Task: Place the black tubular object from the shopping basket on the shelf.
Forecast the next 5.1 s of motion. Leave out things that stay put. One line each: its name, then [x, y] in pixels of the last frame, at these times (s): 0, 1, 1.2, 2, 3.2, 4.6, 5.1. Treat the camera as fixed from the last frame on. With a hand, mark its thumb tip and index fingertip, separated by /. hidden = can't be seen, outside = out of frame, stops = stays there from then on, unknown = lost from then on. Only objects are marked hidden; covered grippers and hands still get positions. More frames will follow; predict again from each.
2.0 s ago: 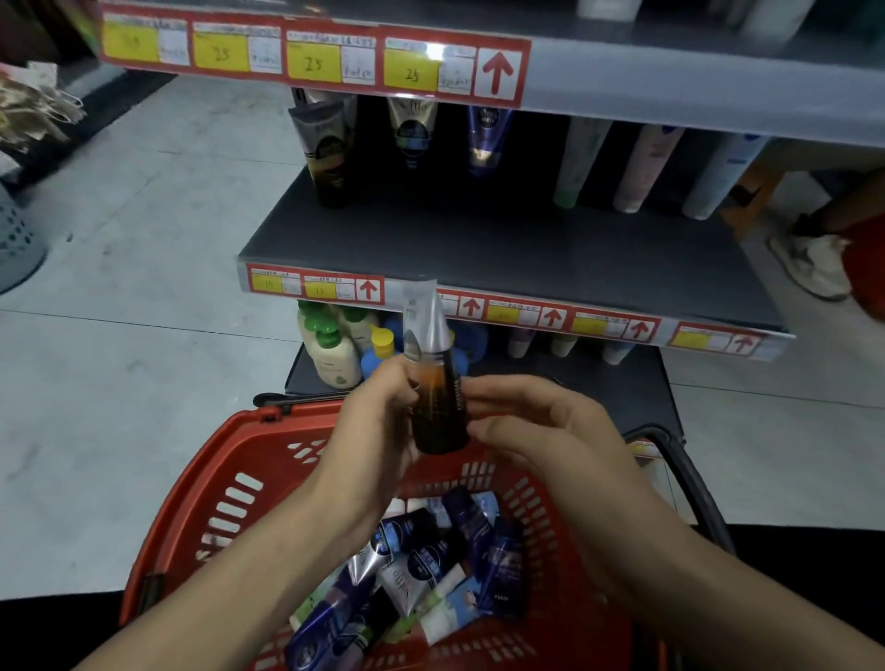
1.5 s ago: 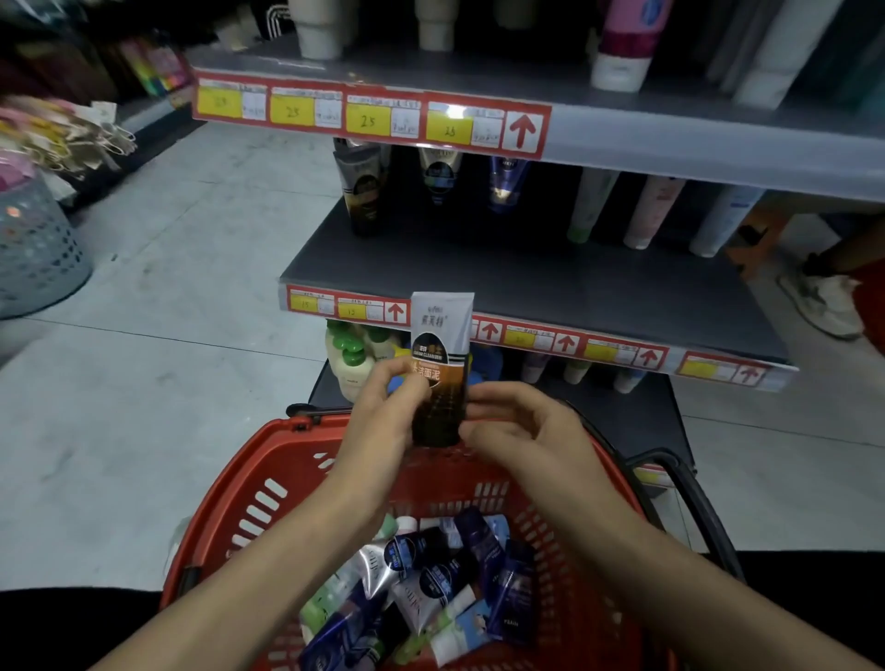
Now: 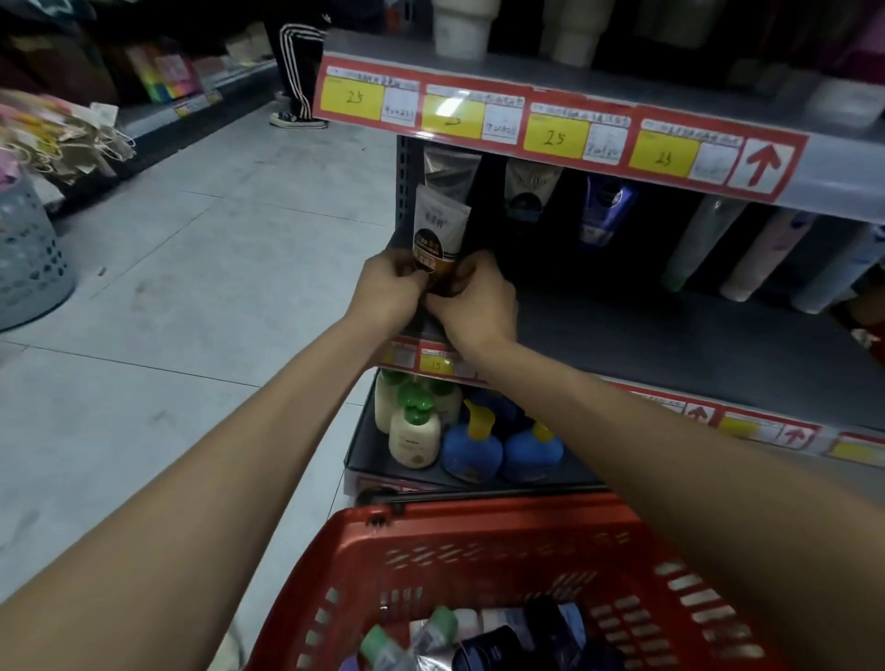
silver and black Softto tube with blue label: [473, 656] [473, 656] [473, 656] [455, 670] [762, 573] [700, 531] [773, 461]
left hand: [415, 280]/[423, 264] [516, 514]/[531, 491] [494, 603]/[513, 582] outside [607, 622]/[628, 602] [666, 611]/[650, 494] [701, 506]/[728, 433]
right hand: [423, 291]/[458, 274] [689, 601]/[658, 538] outside/[650, 624] outside/[477, 619] [749, 622]/[711, 548] [726, 620]/[689, 515] [742, 528]/[702, 446]

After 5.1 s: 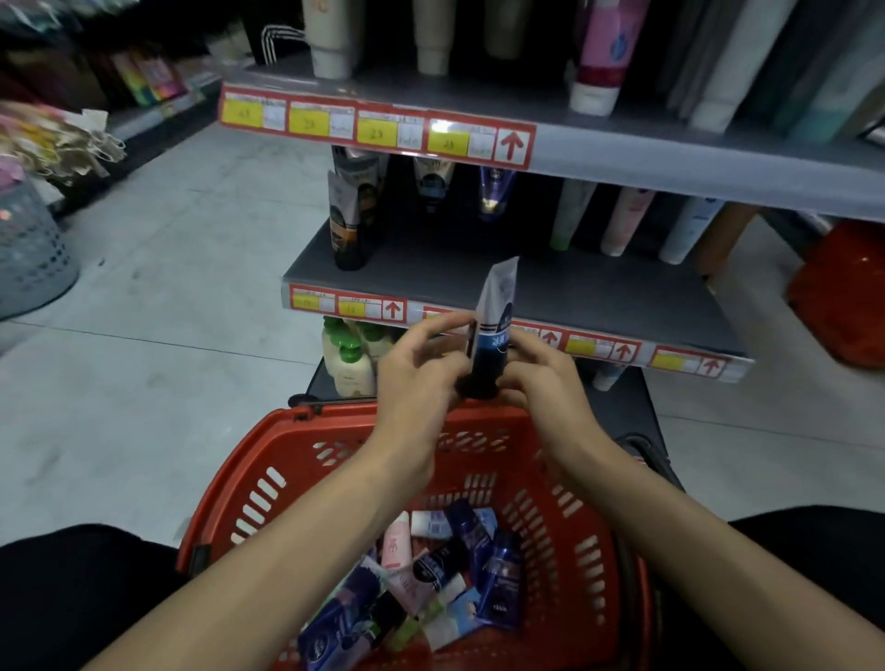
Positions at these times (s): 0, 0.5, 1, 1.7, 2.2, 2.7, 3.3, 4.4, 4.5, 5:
silver and black Softto tube with blue label: [491, 328] [455, 255] [428, 214] [428, 196] stops
silver and black Softto tube with blue label: [426, 574] [426, 574] [426, 574] [426, 574] [426, 574] [426, 574] [426, 568] [434, 511] [453, 476] [512, 372]
left hand: [468, 366]/[476, 317] [458, 283]/[442, 249] [416, 241]/[416, 213] [413, 229]/[416, 220] [414, 263]/[431, 250] [432, 357]/[448, 349] [355, 537]/[364, 532] [395, 474]/[408, 481] [411, 448]/[425, 449] [493, 376]/[499, 365]
right hand: [505, 384]/[476, 331] [473, 307]/[449, 263] [422, 244]/[432, 226] [433, 228]/[437, 225] [458, 272]/[470, 251] [499, 384]/[495, 359] [440, 559]/[435, 536] [427, 542]/[434, 493] [437, 505]/[448, 459] [495, 352]/[520, 349]

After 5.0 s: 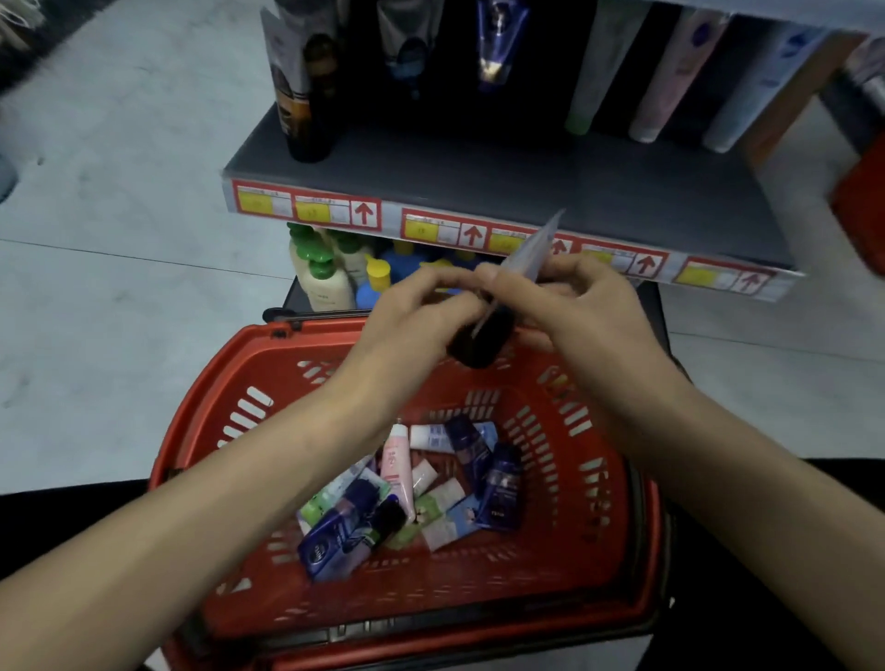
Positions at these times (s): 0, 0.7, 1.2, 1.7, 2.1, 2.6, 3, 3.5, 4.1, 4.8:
silver and black Softto tube with blue label: [506, 293] [473, 263] [471, 254] [477, 229] [467, 184] [421, 86] [395, 50] [390, 64] stops
silver and black Softto tube with green and blue label: [371, 535] [371, 535] [371, 535] [371, 535] [371, 535] [371, 535] [371, 535] [371, 535] [371, 535] [375, 504]
left hand: [480, 300]/[489, 285] [432, 283]/[489, 280] [433, 278]/[470, 270] [484, 280]/[454, 232] [467, 231]/[435, 197] [398, 131]/[401, 107] [381, 111]/[387, 79] [371, 131]/[381, 105] [368, 275]/[382, 256] [267, 393]/[294, 383]
right hand: [481, 269]/[516, 264] [464, 302]/[489, 286] [477, 290]/[489, 271] [503, 273]/[490, 242] [493, 225]/[486, 191] [416, 141]/[430, 115] [397, 96]/[419, 83] [405, 134]/[435, 114] [424, 309]/[427, 281] [386, 528]/[367, 520]

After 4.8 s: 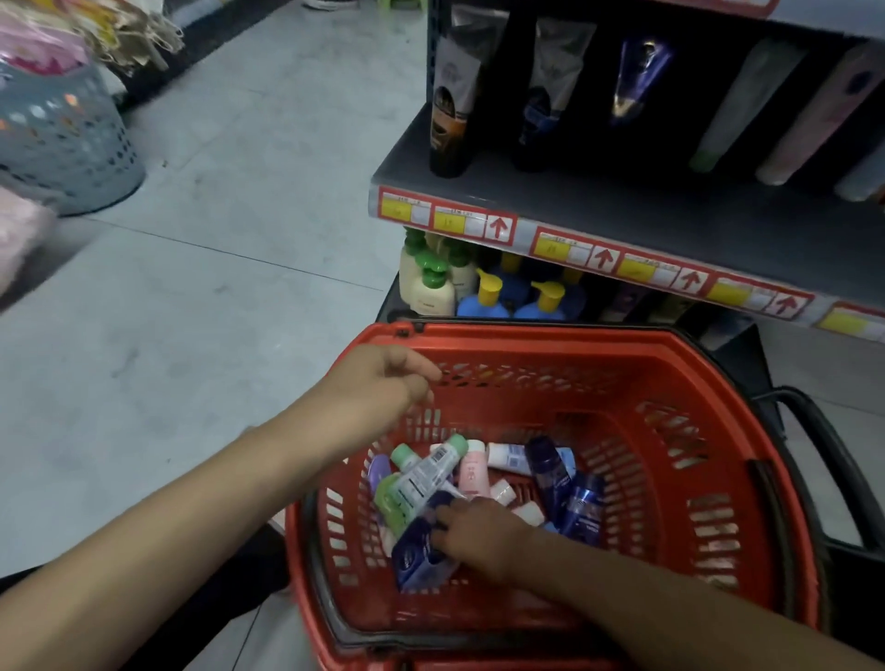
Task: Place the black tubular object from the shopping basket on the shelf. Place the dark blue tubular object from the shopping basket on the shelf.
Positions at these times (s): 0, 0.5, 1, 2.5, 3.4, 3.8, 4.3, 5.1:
silver and black Softto tube with green and blue label: [492, 511] [483, 495] [695, 282] [678, 219] [540, 127] stops
left hand: [412, 385]/[439, 379] [459, 369]/[484, 368] [598, 341]/[618, 298] [623, 256]/[657, 233] [518, 184]/[518, 141] [519, 185]/[521, 142] [550, 249]/[560, 229] [392, 467]/[393, 436]
right hand: [467, 546]/[447, 534] [504, 508]/[504, 497] [648, 297]/[645, 298] [669, 275]/[668, 237] [535, 175]/[557, 145] [540, 185]/[556, 157] [642, 322]/[635, 284] [713, 566]/[716, 550]

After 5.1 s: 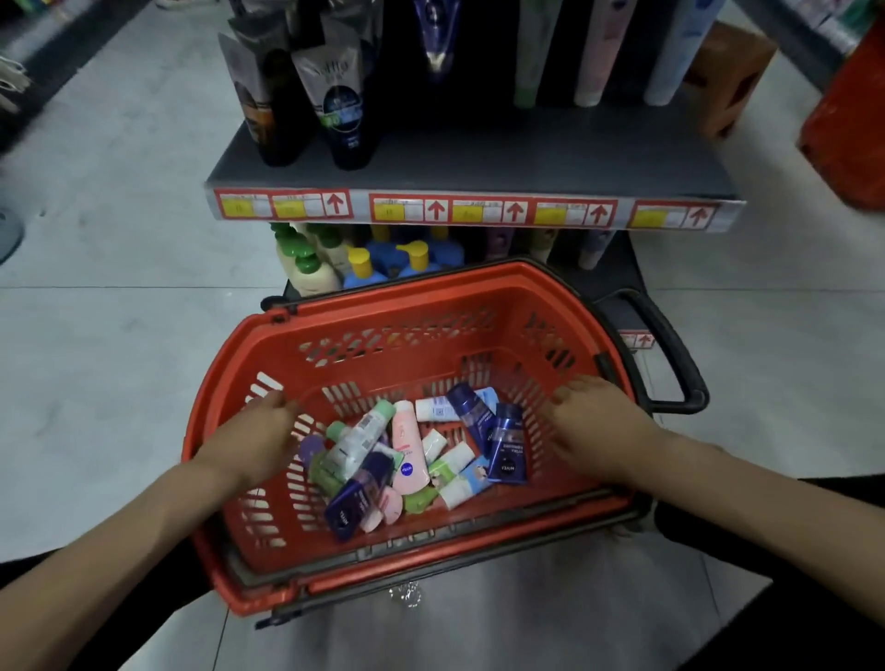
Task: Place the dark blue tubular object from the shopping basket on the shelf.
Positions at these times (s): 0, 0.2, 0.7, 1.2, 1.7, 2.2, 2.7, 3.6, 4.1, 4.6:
dark blue Nivea Men tube: [358, 493] [358, 493] [358, 493] [409, 455] [403, 455] [455, 408] [541, 296] [595, 127] [601, 155] [565, 168]
red shopping basket with black handles: [418, 436] [439, 432] [485, 409] [482, 406] stops
left hand: [299, 443]/[300, 417] [318, 433]/[321, 408] [374, 392]/[374, 365] [417, 455]/[404, 434] [403, 438]/[402, 416] [448, 383]/[439, 389] [514, 286]/[526, 297] [507, 178]/[537, 177] [562, 213]/[555, 188] [560, 239]/[540, 166]
right hand: [578, 451]/[578, 438] [607, 482]/[604, 468] [659, 494]/[652, 479] [617, 444]/[612, 433] [588, 437]/[588, 420] [575, 415]/[572, 401] [547, 333]/[565, 295] [560, 187]/[571, 159] [574, 230]/[578, 190] [563, 243]/[549, 206]

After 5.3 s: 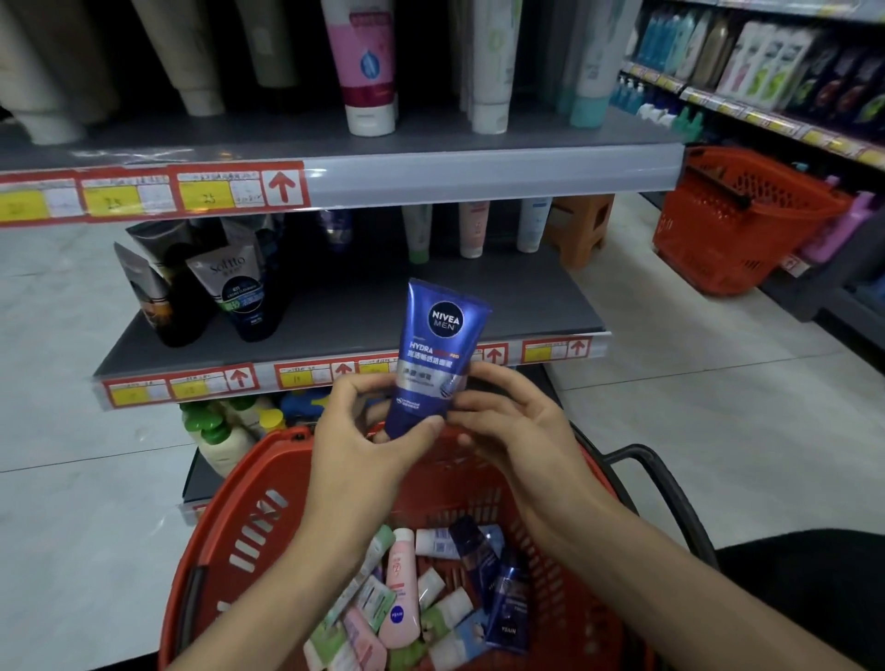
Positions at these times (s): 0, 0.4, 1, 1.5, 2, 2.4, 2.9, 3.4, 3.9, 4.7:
dark blue Nivea Men tube: [433, 361] [408, 374] [368, 356] [332, 285] [325, 239] [334, 227] [322, 240] [322, 240] [322, 240] hidden
left hand: [439, 423]/[404, 380] [391, 410]/[420, 388] [387, 407]/[374, 381] [355, 328]/[313, 311] [328, 287]/[318, 272] [326, 276]/[326, 264] [334, 290]/[331, 277] [338, 347]/[345, 325] [339, 517]/[349, 503] [433, 573]/[463, 538]
right hand: [462, 417]/[462, 367] [451, 417]/[436, 375] [394, 391]/[402, 360] [334, 318]/[335, 298] [339, 280]/[339, 261] [349, 268]/[346, 263] [344, 288]/[351, 264] [381, 340]/[383, 314] [466, 539]/[455, 500] [584, 632]/[578, 614]

